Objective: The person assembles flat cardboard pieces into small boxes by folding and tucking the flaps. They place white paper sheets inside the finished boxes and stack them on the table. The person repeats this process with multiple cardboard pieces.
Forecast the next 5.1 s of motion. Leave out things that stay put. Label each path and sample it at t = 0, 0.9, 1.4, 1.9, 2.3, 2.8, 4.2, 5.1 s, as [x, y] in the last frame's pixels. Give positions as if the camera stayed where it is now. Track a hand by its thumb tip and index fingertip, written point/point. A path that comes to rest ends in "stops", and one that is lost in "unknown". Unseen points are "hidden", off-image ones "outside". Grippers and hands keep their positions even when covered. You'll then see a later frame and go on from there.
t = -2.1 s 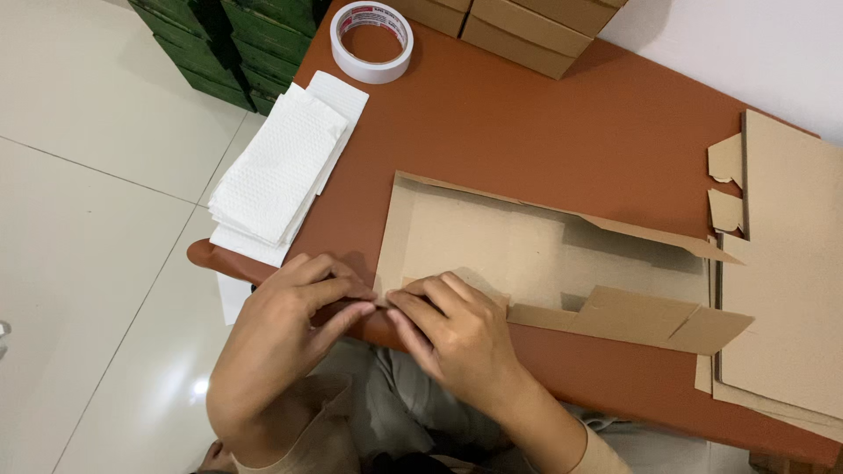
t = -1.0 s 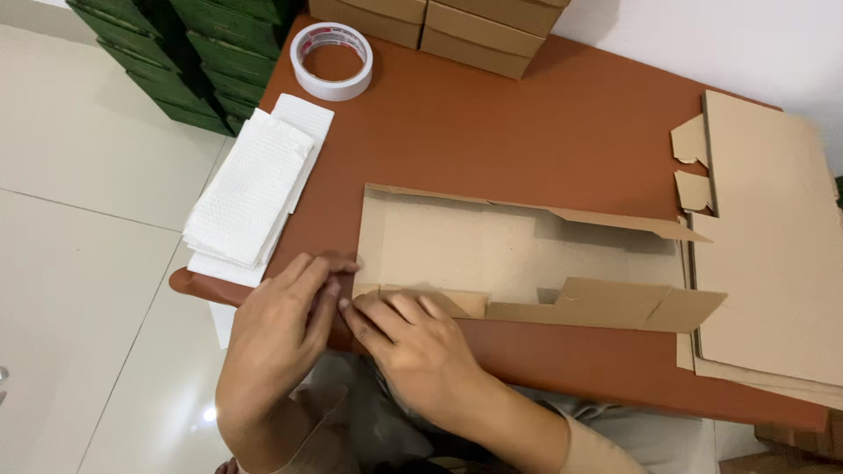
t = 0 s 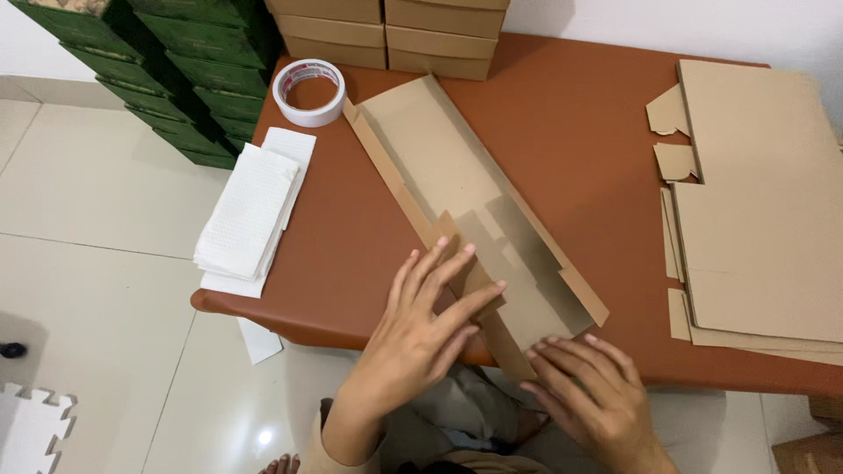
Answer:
brown cardboard folding box: [477, 224] [481, 220] [476, 213] [460, 205] [457, 204] [450, 209] [434, 214] [433, 215]
left hand: [473, 322]/[502, 285] [454, 292]/[462, 314] [499, 314]/[492, 317] [487, 311]/[495, 320] [497, 311]/[501, 319] [497, 301]/[494, 325] [480, 296]/[502, 303] [501, 308]/[499, 312]
right hand: [523, 379]/[528, 354] [529, 351]/[528, 358] [528, 315]/[520, 316] [526, 310]/[513, 303] [519, 317]/[507, 308] [521, 318]/[515, 312] [520, 312]/[506, 314] [504, 302]/[504, 308]

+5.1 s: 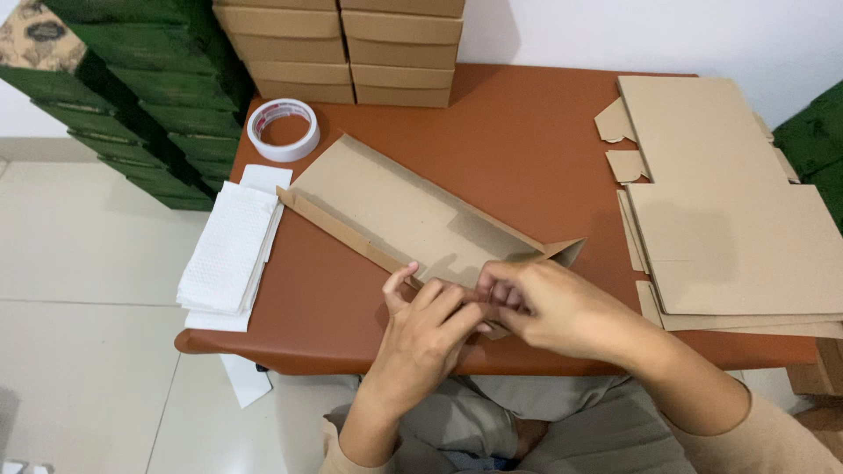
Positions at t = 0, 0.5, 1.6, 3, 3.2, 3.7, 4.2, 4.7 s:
brown cardboard folding box: [411, 233] [450, 232] [532, 259] [537, 252] stops
left hand: [484, 315]/[482, 319] [469, 312]/[473, 330] [494, 380]/[472, 378] [470, 356]/[461, 367] [467, 357]/[463, 367] [452, 351]/[452, 363] [447, 351]/[449, 361] [464, 354]/[468, 371]
right hand: [486, 309]/[487, 314] [582, 273]/[549, 261] [539, 372]/[524, 375] [485, 380]/[482, 385] [491, 385]/[479, 380] [494, 377]/[482, 380] [489, 380]/[483, 380] [482, 368]/[484, 375]

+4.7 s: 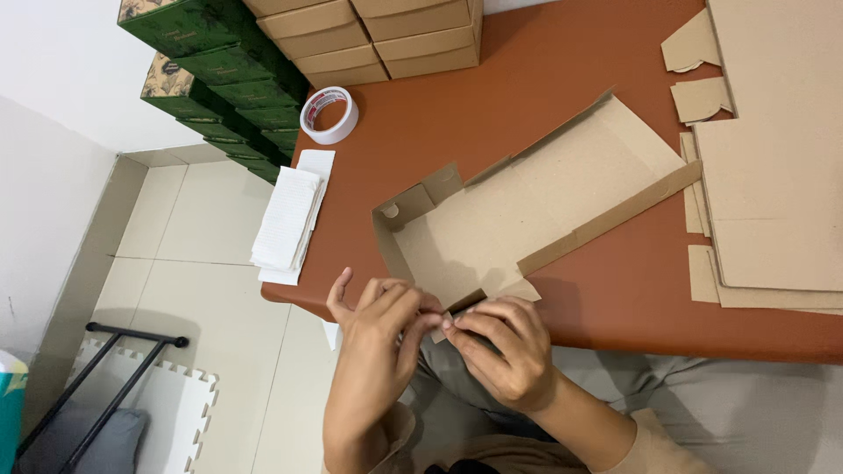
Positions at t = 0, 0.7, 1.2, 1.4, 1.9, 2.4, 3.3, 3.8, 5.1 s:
brown cardboard folding box: [519, 212] [507, 211] [503, 208] [503, 205] [507, 202] [505, 192] [492, 196] [475, 184] [460, 194]
left hand: [433, 310]/[435, 326] [425, 318]/[416, 322] [419, 308]/[410, 323] [402, 299]/[411, 295] [453, 267]/[450, 276] [452, 265]/[453, 275] [457, 267]/[453, 271] [457, 266]/[452, 272] [436, 260]/[447, 279]
right hand: [446, 323]/[450, 330] [438, 300]/[441, 313] [434, 296]/[440, 304] [450, 260]/[453, 270] [557, 257]/[557, 243] [529, 237]/[528, 245] [605, 226]/[602, 233] [511, 231]/[514, 234] [470, 246]/[482, 255]

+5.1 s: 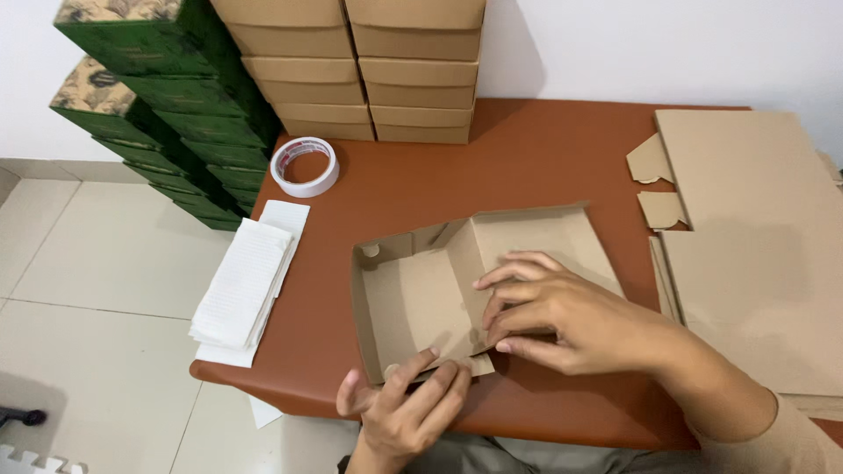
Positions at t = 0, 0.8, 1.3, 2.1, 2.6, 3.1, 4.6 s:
brown cardboard folding box: [481, 287] [490, 287] [488, 287] [494, 288] [494, 291] [497, 292] [502, 293]
left hand: [454, 360]/[463, 381] [460, 358]/[467, 374] [456, 353]/[462, 371] [454, 353]/[467, 371] [470, 373]/[463, 359] [458, 347]/[458, 348] [438, 359]/[453, 368]
right hand: [495, 348]/[502, 356] [488, 349]/[462, 338] [486, 346]/[458, 337] [477, 339]/[494, 366] [473, 346]/[483, 351] [468, 333]/[475, 345] [481, 338]/[479, 345]

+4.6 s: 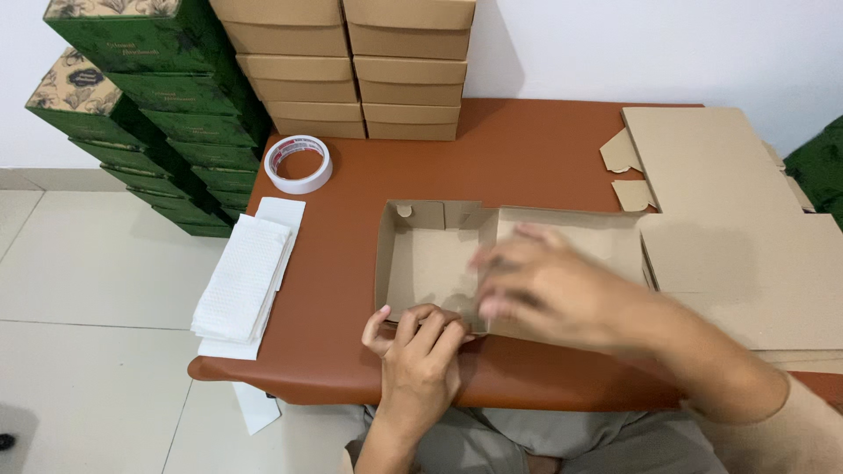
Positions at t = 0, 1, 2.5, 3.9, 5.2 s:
brown cardboard folding box: [501, 270] [482, 283] [515, 247] [514, 247] [510, 252]
left hand: [444, 335]/[458, 341] [548, 443]/[504, 363] [529, 285]/[515, 295] [529, 284]/[525, 296] [530, 304]/[540, 303]
right hand: [487, 308]/[482, 318] [504, 408]/[474, 394] [551, 313]/[561, 330] [557, 307]/[560, 323] [544, 293]/[539, 299]

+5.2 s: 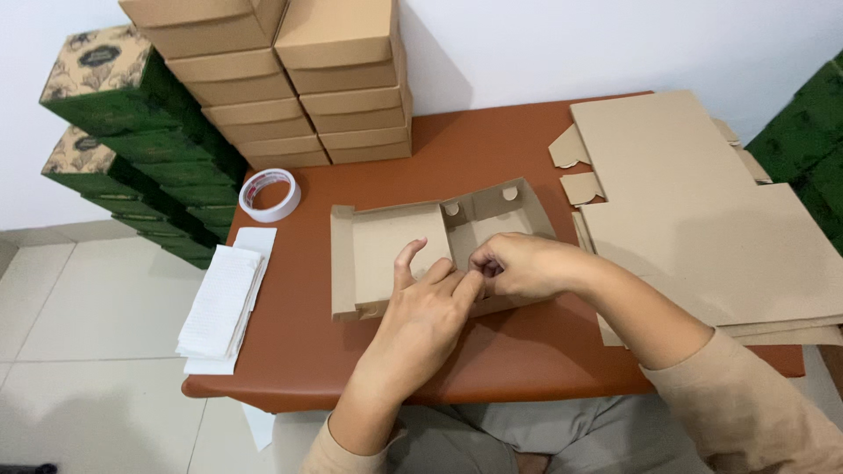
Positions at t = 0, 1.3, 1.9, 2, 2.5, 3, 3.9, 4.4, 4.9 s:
brown cardboard folding box: [444, 255] [459, 241] [458, 221] [457, 220] [457, 229] [448, 224] stops
left hand: [464, 302]/[470, 300] [397, 331]/[405, 320] [379, 311]/[388, 311] [377, 312]/[386, 308] [378, 305]/[382, 310] [384, 311]/[388, 312] [379, 316]/[383, 322] [382, 316]/[385, 316] [382, 314]/[388, 317]
right hand: [482, 290]/[481, 297] [464, 314]/[450, 274] [418, 298]/[413, 296] [417, 300]/[414, 298] [415, 305]/[405, 312] [409, 322]/[405, 320] stops

